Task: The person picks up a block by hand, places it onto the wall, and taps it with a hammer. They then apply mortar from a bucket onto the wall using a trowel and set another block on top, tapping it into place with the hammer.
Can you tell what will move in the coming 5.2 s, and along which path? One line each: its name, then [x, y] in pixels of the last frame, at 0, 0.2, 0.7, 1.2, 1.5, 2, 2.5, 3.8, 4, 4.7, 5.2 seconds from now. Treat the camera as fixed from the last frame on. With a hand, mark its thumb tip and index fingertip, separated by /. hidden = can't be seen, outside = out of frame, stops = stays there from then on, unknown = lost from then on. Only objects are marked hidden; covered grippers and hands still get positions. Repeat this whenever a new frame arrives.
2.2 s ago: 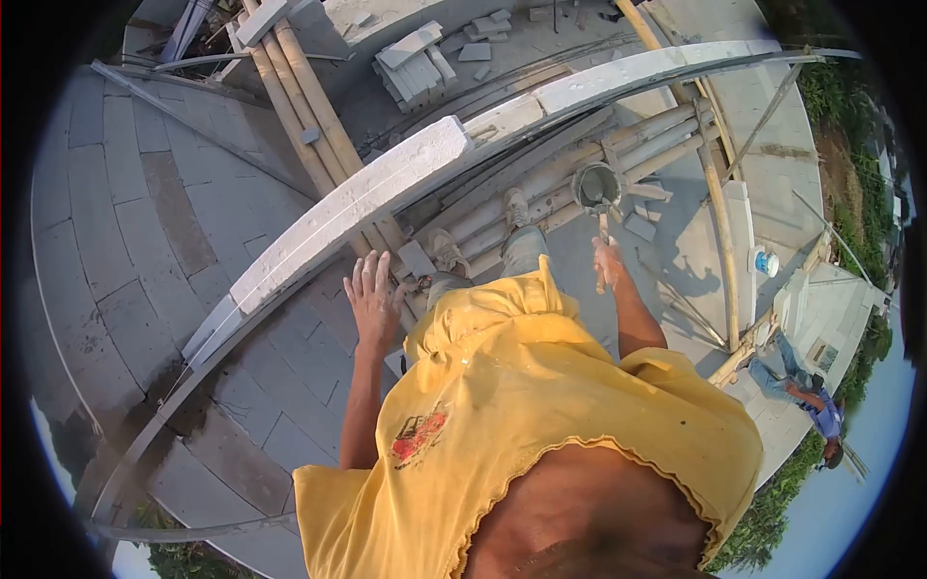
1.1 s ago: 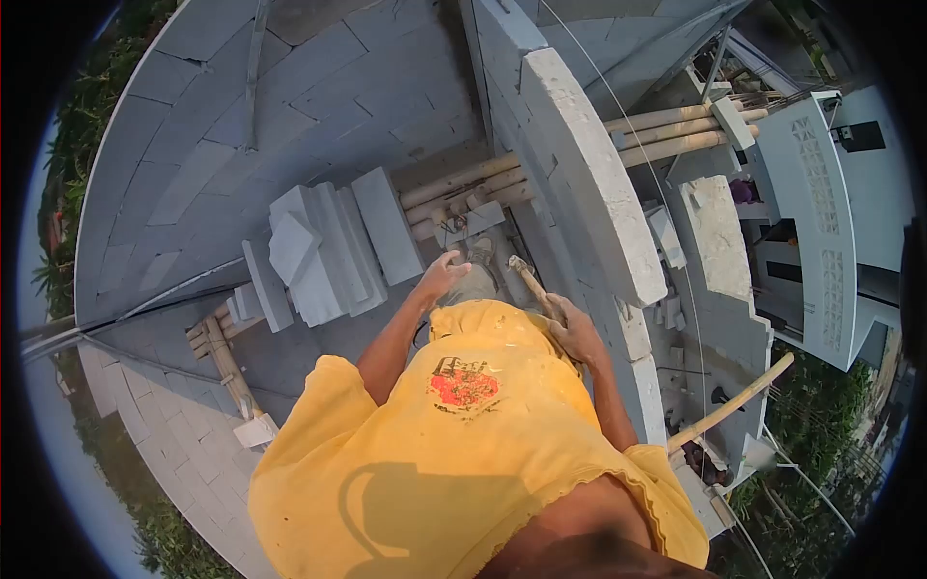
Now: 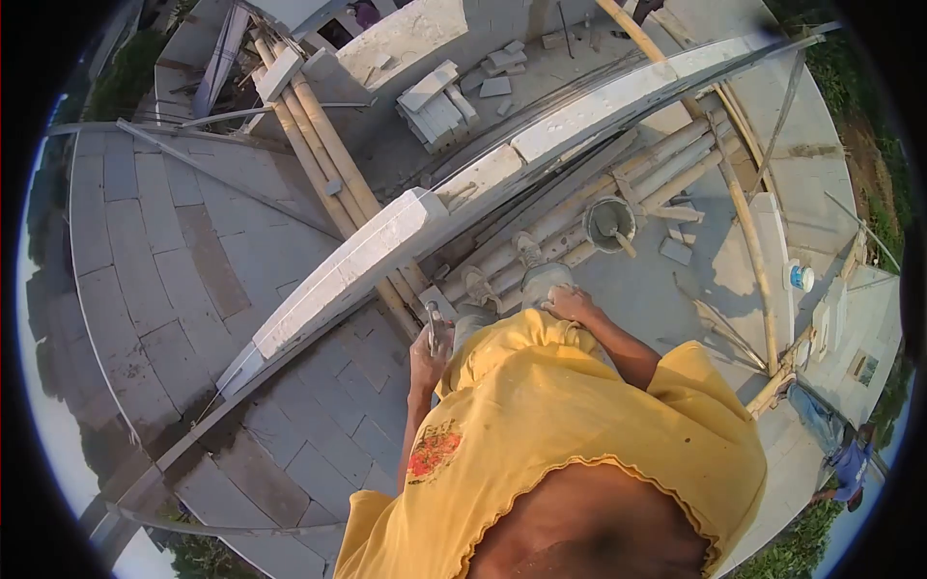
claw hammer with wooden handle: [433, 331] [412, 347] [463, 428] [514, 413] [508, 412] [490, 394] [469, 396] stops
left hand: [450, 333]/[447, 322] [405, 358]/[400, 352] [426, 436]/[430, 433] [485, 422]/[490, 421] [487, 427]/[489, 424] [481, 402]/[478, 404] [488, 379]/[494, 393] unknown
right hand: [545, 305]/[552, 298] [530, 307]/[538, 299] [494, 297]/[496, 284] [478, 308]/[485, 292] [488, 310]/[490, 291] [499, 286]/[501, 257] [470, 289]/[465, 271] [547, 304]/[551, 310] [545, 316]/[551, 318] [625, 263]/[638, 253] [619, 251]/[626, 246]

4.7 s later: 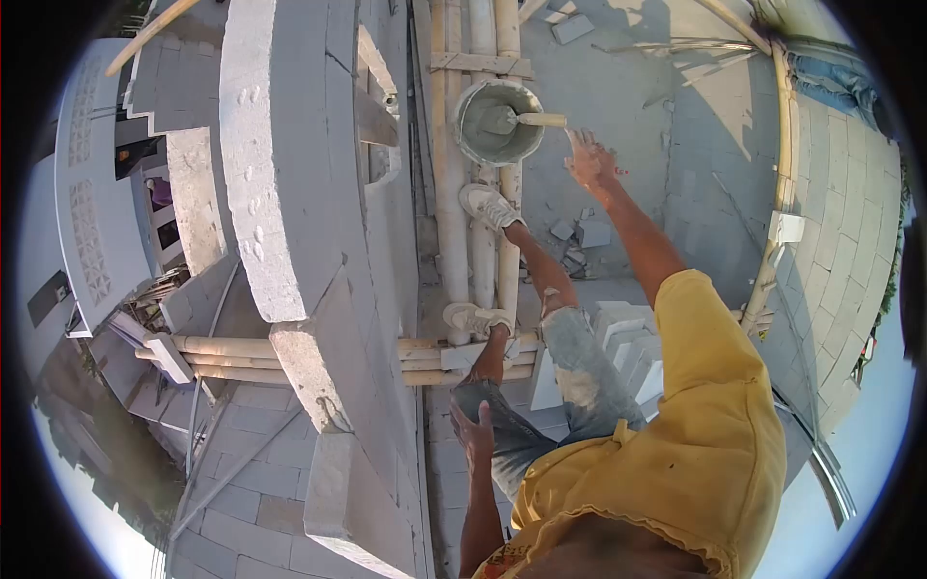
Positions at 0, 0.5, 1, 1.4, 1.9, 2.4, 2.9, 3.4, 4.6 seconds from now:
gray mortar bucket: [498, 123] [495, 118] [480, 143] [472, 306] [444, 570] [411, 523] [466, 524] [484, 533] outside
masonry trowel with wooden handle: [521, 119] [512, 122] [522, 135] [542, 275] [551, 416] [436, 499] [258, 395] [218, 214] [367, 447]
left hand: [486, 404]/[447, 398] [491, 148]/[476, 160] [467, 171]/[452, 176] [466, 350]/[411, 338] [425, 553]/[401, 522] [444, 521]/[457, 518] [505, 530]/[516, 525] [526, 544]/[533, 533] outside/[364, 558]
right hand: [570, 160]/[570, 131] [544, 137]/[544, 121] [549, 158]/[543, 131] [590, 306]/[564, 257] [630, 419]/[615, 368] [501, 522]/[447, 464] [260, 388]/[232, 375] [225, 147]/[187, 173] [404, 441]/[374, 418]

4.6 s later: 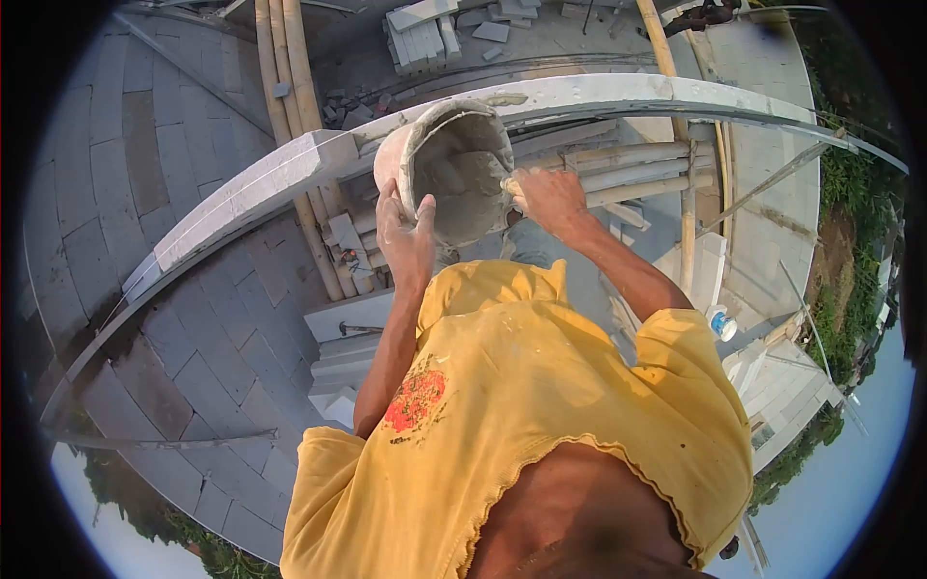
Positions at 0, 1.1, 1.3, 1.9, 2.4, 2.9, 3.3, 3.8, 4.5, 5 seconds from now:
gray mortar bucket: [448, 171] [446, 244] [426, 263] [411, 260] [481, 204] [498, 175] [501, 167] [510, 179] [415, 251] [354, 279]
masonry trowel with wooden handle: [492, 181] [590, 83] [611, 89] [628, 87] [621, 99] [544, 164] [560, 174] [635, 92] [610, 139] [418, 173]
left hand: [431, 200]/[398, 185] [438, 288]/[440, 291] [419, 305]/[421, 305] [404, 305]/[402, 304] [462, 242]/[459, 253] [486, 204]/[453, 199] [475, 196]/[467, 204] [487, 212]/[483, 225] [403, 295]/[406, 297] [346, 318]/[349, 328]
right hand: [524, 196]/[526, 185] [625, 97]/[620, 82] [639, 102]/[635, 86] [657, 110]/[654, 95] [650, 133]/[652, 117] [564, 175]/[563, 158] [602, 190]/[600, 175] [653, 110]/[659, 97] [617, 150]/[617, 158] [428, 189]/[439, 188]

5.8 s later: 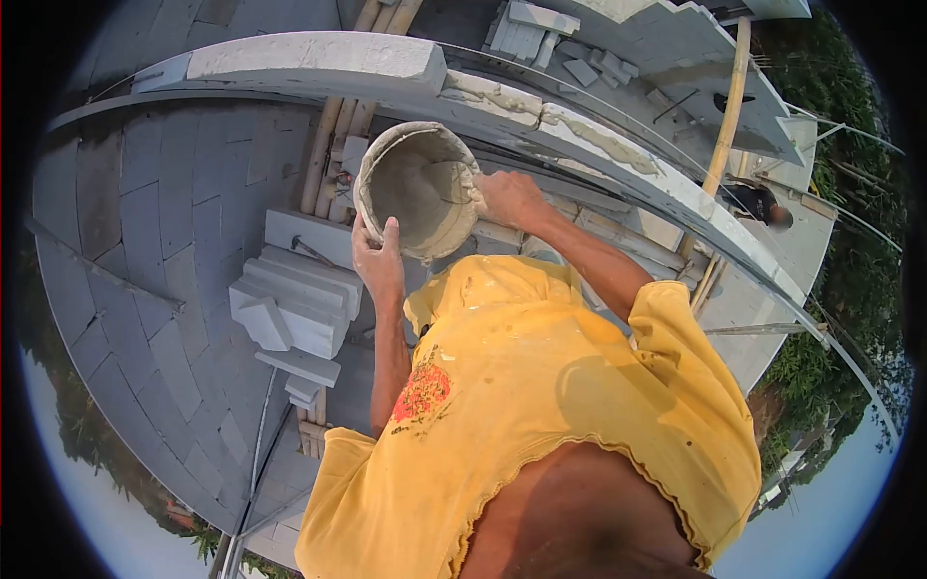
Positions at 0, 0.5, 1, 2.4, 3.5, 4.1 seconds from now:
gray mortar bucket: [417, 190] [423, 174] [378, 210] [408, 178] [282, 244] [308, 248]
masonry trowel with wooden handle: [466, 188] [519, 151] [539, 118] [445, 187] [407, 141] [421, 107]
left hand: [392, 222]/[370, 212] [393, 202]/[389, 217] [356, 242]/[354, 257] [376, 212]/[365, 208] [272, 276]/[281, 275] [294, 281]/[307, 279]
right hand: [484, 205]/[487, 192] [546, 183]/[549, 169] [560, 147]/[563, 131] [468, 204]/[477, 190] [352, 176]/[382, 174] [364, 127]/[400, 131]

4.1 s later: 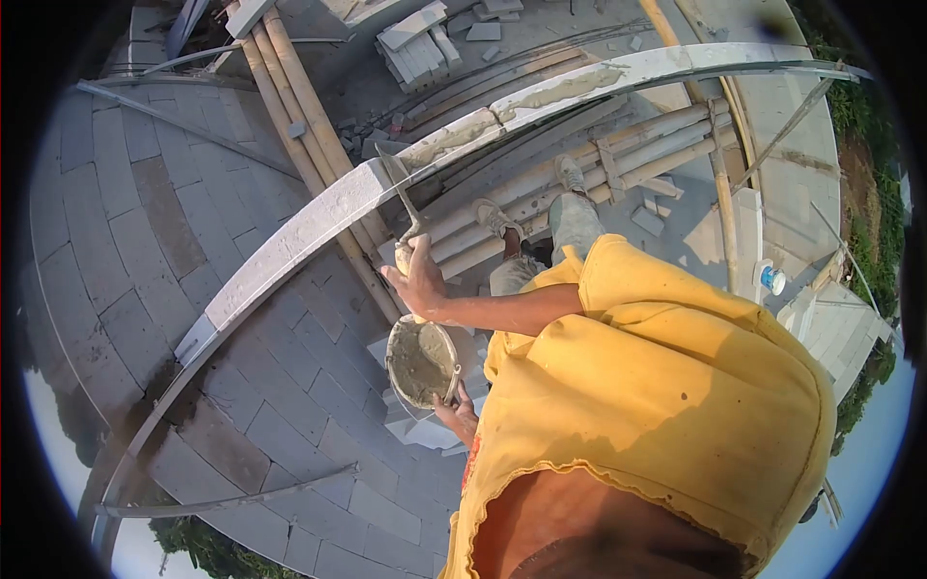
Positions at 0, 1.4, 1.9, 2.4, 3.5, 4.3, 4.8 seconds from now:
gray mortar bucket: [423, 362] [410, 340] [402, 310] [408, 287] [408, 337] [418, 320] [423, 329]
masonry trowel with wooden handle: [407, 214] [422, 210] [463, 249] [463, 250] [461, 233] [464, 207] [522, 122]
left hand: [432, 394]/[441, 384] [417, 379]/[419, 374] [406, 354]/[409, 363] [413, 335]/[413, 340] [415, 374]/[416, 370] [421, 360]/[422, 355] [426, 369]/[426, 364]
right hand: [384, 268]/[411, 245] [440, 198]/[426, 225] [483, 266]/[488, 243] [479, 261]/[489, 246] [461, 282]/[479, 263] [487, 236]/[483, 230] [546, 135]/[542, 117]

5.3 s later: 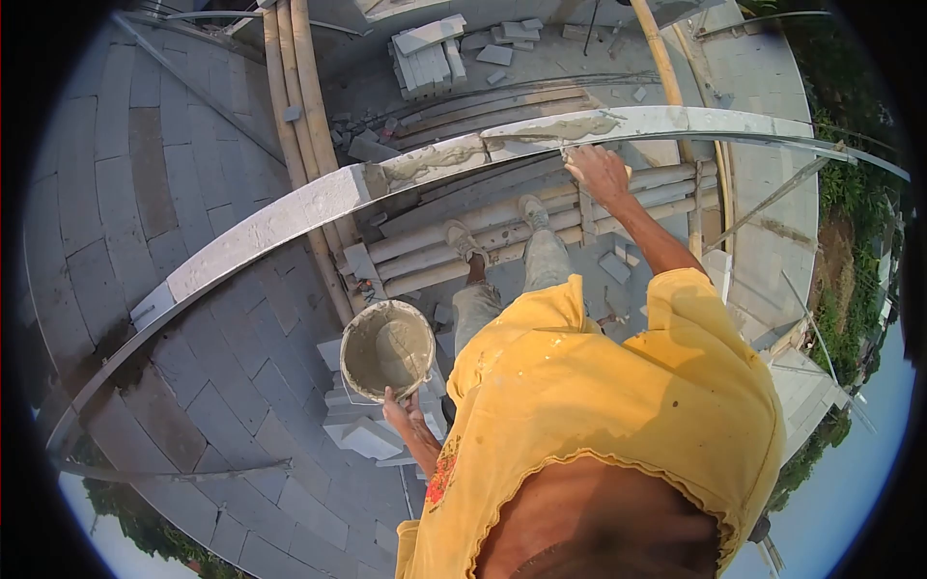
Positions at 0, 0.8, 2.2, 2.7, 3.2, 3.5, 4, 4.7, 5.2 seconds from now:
gray mortar bucket: [387, 350] [429, 344] [309, 265] [312, 261] [312, 261] [312, 261] [312, 261] [312, 261] hidden
masonry trowel with wooden handle: [558, 145] [444, 319] [318, 248] [326, 247] [326, 247] [326, 247] [326, 247] hidden hidden
left hand: [386, 388]/[388, 383] [424, 387]/[421, 379] [312, 271]/[315, 271] [357, 302]/[348, 296] [494, 380]/[490, 377] [404, 417]/[409, 412] [455, 404]/[463, 402] [565, 411]/[573, 407] [427, 453]/[440, 447]
right hand: [568, 168]/[570, 150] [482, 303]/[457, 290] [446, 301]/[438, 274] [401, 295]/[386, 285] [266, 341]/[245, 344] [258, 330]/[240, 322] [288, 334]/[278, 331] [308, 335]/[302, 332] [315, 427]/[310, 413]

